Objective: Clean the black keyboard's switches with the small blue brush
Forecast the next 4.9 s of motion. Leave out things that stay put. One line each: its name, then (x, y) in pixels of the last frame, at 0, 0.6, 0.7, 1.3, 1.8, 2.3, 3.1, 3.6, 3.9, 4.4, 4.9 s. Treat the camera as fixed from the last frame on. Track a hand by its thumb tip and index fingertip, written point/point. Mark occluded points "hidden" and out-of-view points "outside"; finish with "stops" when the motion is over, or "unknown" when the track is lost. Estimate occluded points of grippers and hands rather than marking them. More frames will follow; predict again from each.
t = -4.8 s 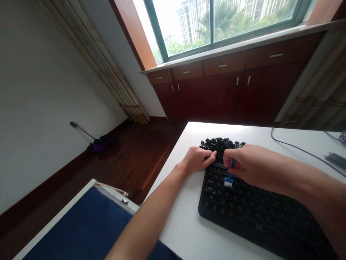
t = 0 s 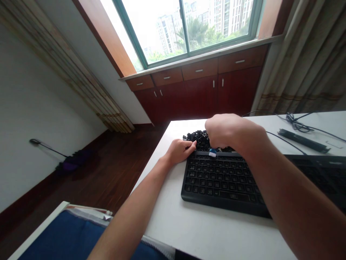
small blue brush: (213, 151) (199, 152) (194, 154) (198, 165) (200, 164) (205, 166) (198, 164) (197, 164) (196, 163) (200, 164) (202, 164)
right hand: (215, 149)/(214, 145) (205, 149)/(204, 148) (203, 149)/(202, 149) (205, 159)/(205, 158) (207, 159)/(208, 158) (213, 159)/(219, 160) (195, 152)/(197, 152) unknown

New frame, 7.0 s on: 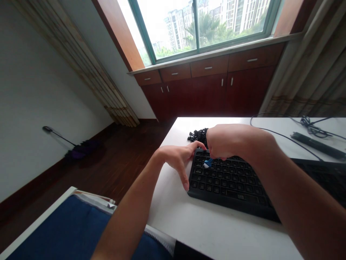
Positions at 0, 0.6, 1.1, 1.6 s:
small blue brush: (209, 161) (209, 161) (202, 159) (205, 161)

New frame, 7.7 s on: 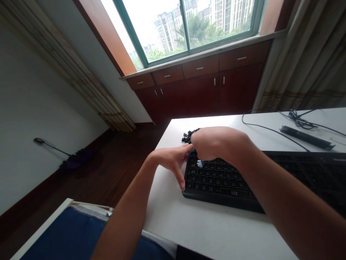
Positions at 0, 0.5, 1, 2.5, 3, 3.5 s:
small blue brush: (200, 162) (194, 160) (188, 159) hidden (194, 160) (199, 163)
left hand: (181, 187)/(202, 145) (182, 188)/(204, 152) (184, 189)/(204, 162) (182, 187)/(204, 148) stops

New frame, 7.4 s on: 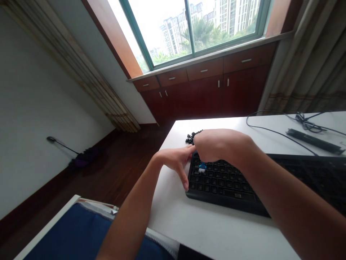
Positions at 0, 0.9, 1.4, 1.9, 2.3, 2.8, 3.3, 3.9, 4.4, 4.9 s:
small blue brush: (199, 160) (194, 151) (201, 159) (196, 163) (196, 164) (195, 156) (194, 167) (194, 166) (198, 159) (192, 165)
left hand: (184, 189)/(207, 148) (186, 188)/(204, 144) (185, 189)/(205, 147) (185, 189)/(207, 150) (186, 190)/(209, 156) (184, 188)/(205, 150) (186, 191)/(209, 161) (186, 191)/(209, 163) (185, 189)/(206, 153) (187, 191)/(208, 168)

